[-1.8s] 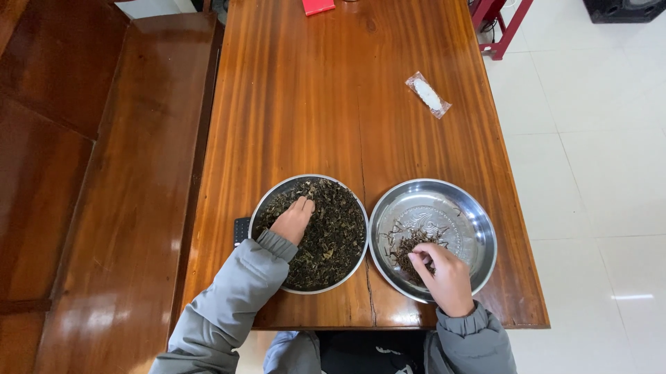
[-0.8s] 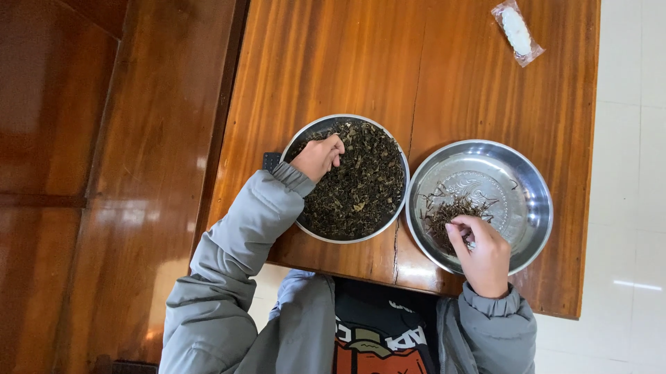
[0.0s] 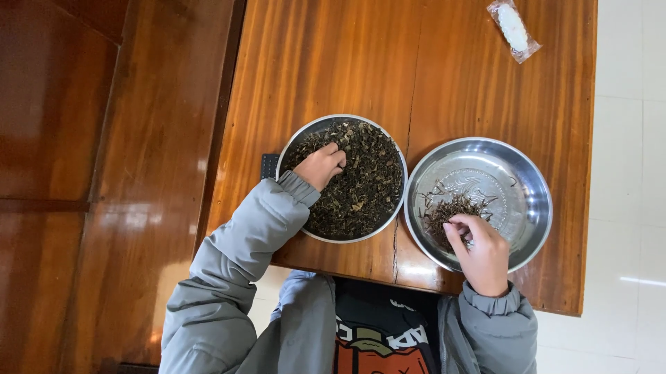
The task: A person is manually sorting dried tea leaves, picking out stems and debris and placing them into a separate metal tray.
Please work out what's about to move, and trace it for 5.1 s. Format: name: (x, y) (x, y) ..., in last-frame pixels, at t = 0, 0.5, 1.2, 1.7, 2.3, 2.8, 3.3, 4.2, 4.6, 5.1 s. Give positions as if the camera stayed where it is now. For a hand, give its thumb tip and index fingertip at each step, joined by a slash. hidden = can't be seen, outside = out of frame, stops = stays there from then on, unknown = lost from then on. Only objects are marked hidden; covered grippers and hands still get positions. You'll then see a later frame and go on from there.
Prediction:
left hand: (341, 167)/(340, 164) (339, 161)/(337, 155) (335, 165)/(336, 170) (335, 164)/(341, 162) (391, 207)/(394, 218) (406, 218)/(406, 216) (366, 201)/(368, 169) (336, 164)/(339, 150) (341, 181)/(339, 164) (339, 167)/(340, 167)
right hand: (447, 223)/(453, 221) (446, 222)/(451, 221) (448, 228)/(453, 221) (448, 230)/(453, 223) (406, 226)/(414, 219) (409, 222)/(414, 221) (453, 222)/(460, 217) (455, 222)/(462, 224) (451, 223)/(456, 224) (449, 229)/(453, 223)

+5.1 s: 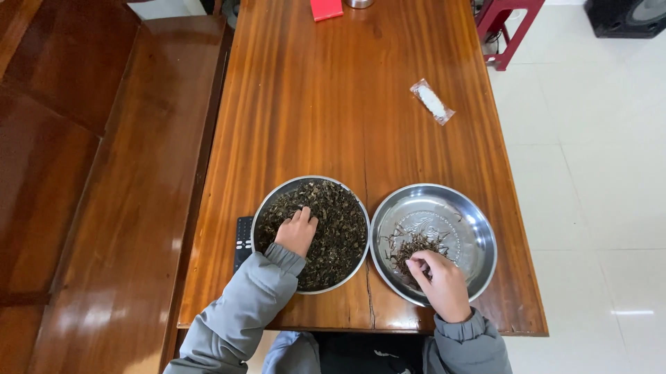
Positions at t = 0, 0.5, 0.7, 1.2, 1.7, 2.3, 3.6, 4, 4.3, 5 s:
left hand: (309, 224)/(309, 224) (307, 221)/(308, 227) (307, 222)/(309, 226) (315, 217)/(313, 212) (313, 226)/(304, 222) (312, 227)/(311, 227) (340, 249)/(337, 244) (351, 257)/(348, 250) (350, 257)/(345, 252) (333, 256)/(333, 230)
right hand: (409, 265)/(412, 259) (409, 266)/(413, 261) (408, 265)/(412, 260) (408, 266)/(411, 260) (407, 263)/(411, 262) (405, 267)/(409, 263) (362, 269)/(367, 261) (354, 266)/(358, 262) (354, 264)/(358, 261) (410, 257)/(414, 251)

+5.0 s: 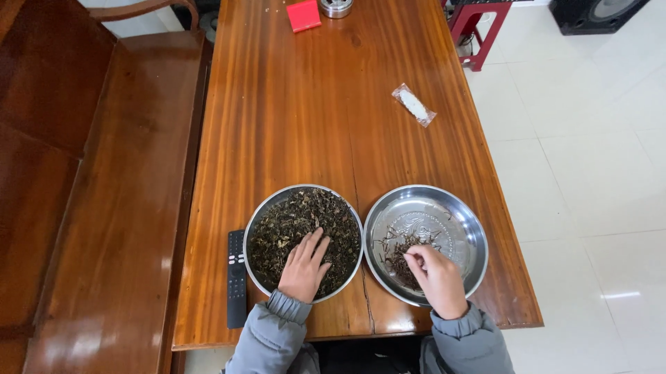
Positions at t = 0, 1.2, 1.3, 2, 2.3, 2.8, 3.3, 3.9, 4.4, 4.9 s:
left hand: (329, 264)/(328, 237) (308, 221)/(307, 224) (307, 218)/(306, 223) (307, 222)/(307, 222) (307, 221)/(309, 221) (308, 223)/(308, 224) (309, 223)/(309, 221) (311, 233)/(306, 236) stops
right hand: (406, 260)/(409, 254) (408, 261)/(413, 260) (407, 261)/(412, 259) (405, 262)/(410, 259) (405, 264)/(409, 261) (404, 268)/(407, 260) (404, 269)/(407, 262) (399, 268)/(402, 264) (390, 269)/(392, 266) (378, 269)/(380, 267)

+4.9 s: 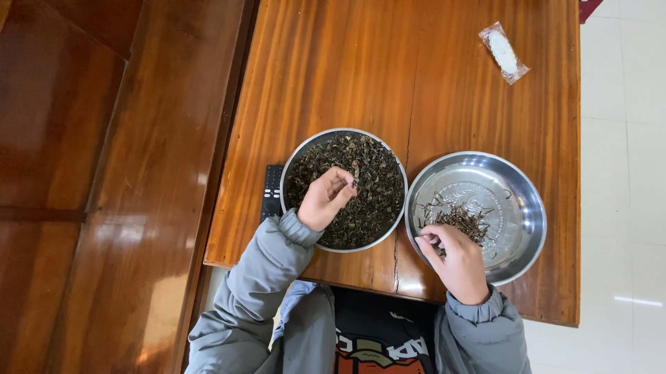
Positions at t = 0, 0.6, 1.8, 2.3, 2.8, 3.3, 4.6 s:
dried tea leaf with stem: (355, 183) hidden (443, 231) hidden hidden hidden hidden
left hand: (352, 185)/(353, 183) (362, 208)/(363, 208) (438, 231)/(437, 231) (459, 261)/(472, 227) (391, 215)/(388, 215) (356, 198)/(352, 193) (350, 198)/(352, 198)
right hand: (421, 237)/(424, 235) (389, 238)/(393, 218) (445, 237)/(448, 228) (476, 232)/(478, 228) (474, 231)/(478, 231) (460, 232)/(466, 229) (412, 238)/(415, 233)

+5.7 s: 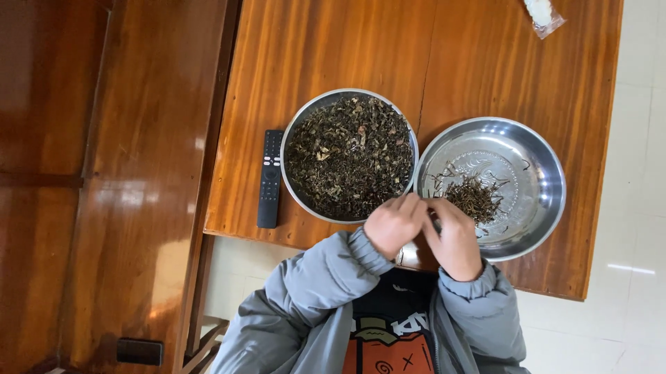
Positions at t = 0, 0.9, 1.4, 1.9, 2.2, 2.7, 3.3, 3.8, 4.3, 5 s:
dried tea stem: hidden hidden hidden (410, 200) (430, 206) hidden hidden hidden hidden hidden
left hand: (426, 209)/(420, 214) (375, 189)/(362, 182) (373, 182)/(367, 182) (406, 201)/(404, 201) (410, 205)/(408, 202) (378, 186)/(376, 180) (373, 174)/(375, 177) (377, 174)/(379, 178) (417, 197)/(421, 192) (446, 200)/(447, 205)
right hand: (425, 213)/(422, 206) (473, 205)/(478, 196) (450, 209)/(453, 202) (412, 209)/(413, 198) (437, 206)/(439, 204) (462, 208)/(471, 201) (454, 214)/(463, 200) (446, 213)/(453, 201) (440, 211)/(443, 203) (454, 220)/(454, 218)

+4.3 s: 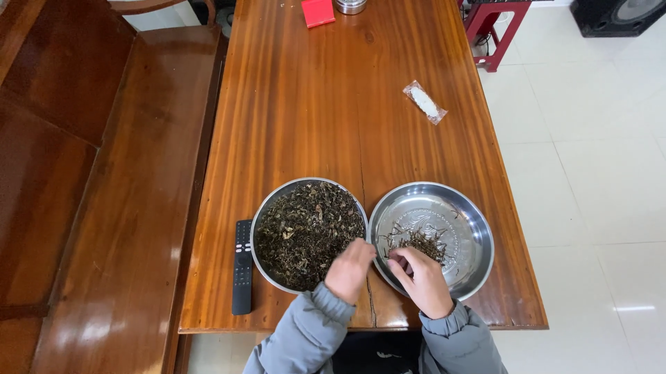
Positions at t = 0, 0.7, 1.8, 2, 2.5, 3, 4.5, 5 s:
left hand: (372, 257)/(374, 252) (396, 256)/(397, 259) (329, 267)/(318, 232) (322, 265)/(321, 239) (318, 229)/(318, 221) (301, 240)/(296, 241) (288, 248)/(294, 240) (300, 243)/(299, 246)
right hand: (389, 264)/(391, 257) (403, 270)/(403, 268) (405, 263)/(408, 258) (403, 263)/(407, 258) (402, 263)/(406, 259) (403, 264)/(406, 261) (400, 267)/(402, 262) (398, 268)/(400, 263)

